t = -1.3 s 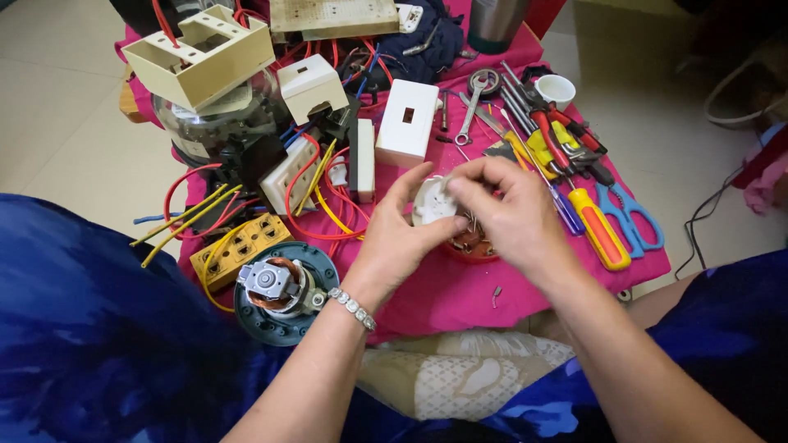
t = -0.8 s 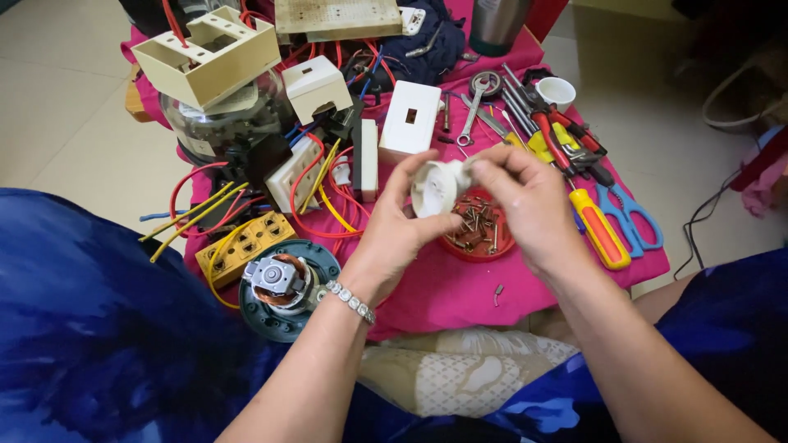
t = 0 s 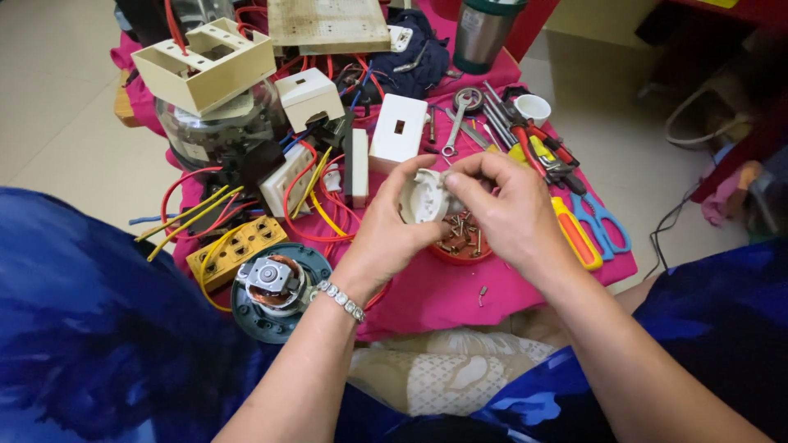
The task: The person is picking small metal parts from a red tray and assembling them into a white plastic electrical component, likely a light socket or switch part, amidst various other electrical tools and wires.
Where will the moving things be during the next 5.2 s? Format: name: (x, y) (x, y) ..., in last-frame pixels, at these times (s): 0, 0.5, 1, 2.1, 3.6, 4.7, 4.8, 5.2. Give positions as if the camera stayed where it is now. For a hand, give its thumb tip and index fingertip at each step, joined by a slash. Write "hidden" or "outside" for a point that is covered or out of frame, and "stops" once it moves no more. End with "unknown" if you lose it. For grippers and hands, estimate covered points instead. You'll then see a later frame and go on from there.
round white plastic lamp socket: (425, 198) (444, 211) (450, 222) (455, 213) (427, 200) (433, 209) (426, 198) (428, 195)
small metal contact piece: (443, 180) (447, 176) (450, 187) (457, 177) (463, 189) hidden hidden (440, 195)
left hand: (456, 237)/(437, 161) (461, 254)/(450, 179) (460, 261)/(451, 184) (475, 249)/(445, 173) (444, 232)/(425, 164) (437, 230)/(439, 173) (436, 222)/(426, 164) (441, 226)/(429, 163)
right hand: (449, 182)/(447, 176) (455, 182)/(451, 177) (457, 195)/(453, 190) (465, 178)/(462, 175) (474, 194)/(476, 177) (443, 210)/(443, 216) (443, 212)/(441, 215) (445, 201)/(449, 195)

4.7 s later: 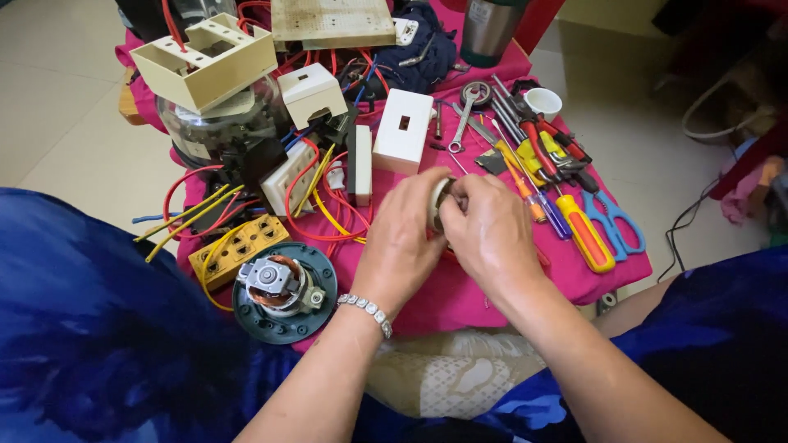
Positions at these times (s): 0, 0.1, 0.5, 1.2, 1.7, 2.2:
round white plastic lamp socket: (438, 203) (431, 192) (433, 189) (437, 193) (419, 202) (404, 205)
small metal contact piece: hidden hidden (446, 188) (434, 185) (425, 182) hidden
left hand: (443, 225)/(444, 166) (441, 217)/(431, 157) (447, 221)/(434, 155) (452, 231)/(448, 160) (389, 158)/(429, 168) (387, 166)/(415, 179)
right hand: (449, 204)/(450, 210) (448, 206)/(447, 209) (451, 195)/(455, 188) (442, 205)/(440, 196) (425, 189)/(431, 184) (410, 229)/(414, 228)

